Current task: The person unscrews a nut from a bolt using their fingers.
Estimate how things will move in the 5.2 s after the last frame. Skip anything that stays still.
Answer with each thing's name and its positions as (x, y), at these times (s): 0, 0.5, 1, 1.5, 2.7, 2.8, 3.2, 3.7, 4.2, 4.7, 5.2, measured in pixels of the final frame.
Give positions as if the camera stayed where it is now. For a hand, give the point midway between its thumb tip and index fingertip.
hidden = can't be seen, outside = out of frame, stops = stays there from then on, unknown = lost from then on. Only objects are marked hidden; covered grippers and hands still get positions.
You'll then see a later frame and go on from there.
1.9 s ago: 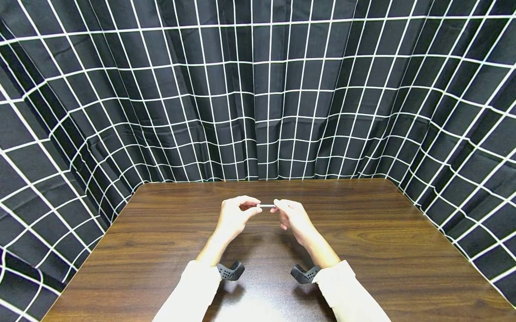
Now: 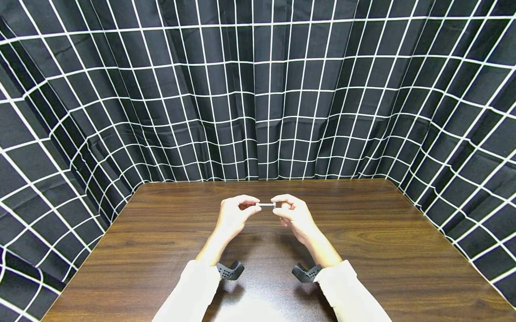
silver metal bolt: (265, 205) (266, 205) (266, 205) (266, 205) (263, 204) (263, 205) (260, 212) (256, 225) (253, 229) stops
small metal nut: (275, 205) (275, 204) (276, 205) (275, 205) (273, 204) (273, 205) (272, 212) (277, 224) (279, 229) stops
left hand: (264, 205) (265, 205) (265, 206) (265, 205) (263, 206) (263, 206) (261, 212) (257, 224) (255, 229) stops
right hand: (278, 206) (279, 202) (281, 206) (279, 207) (277, 206) (277, 207) (276, 213) (281, 224) (284, 229) stops

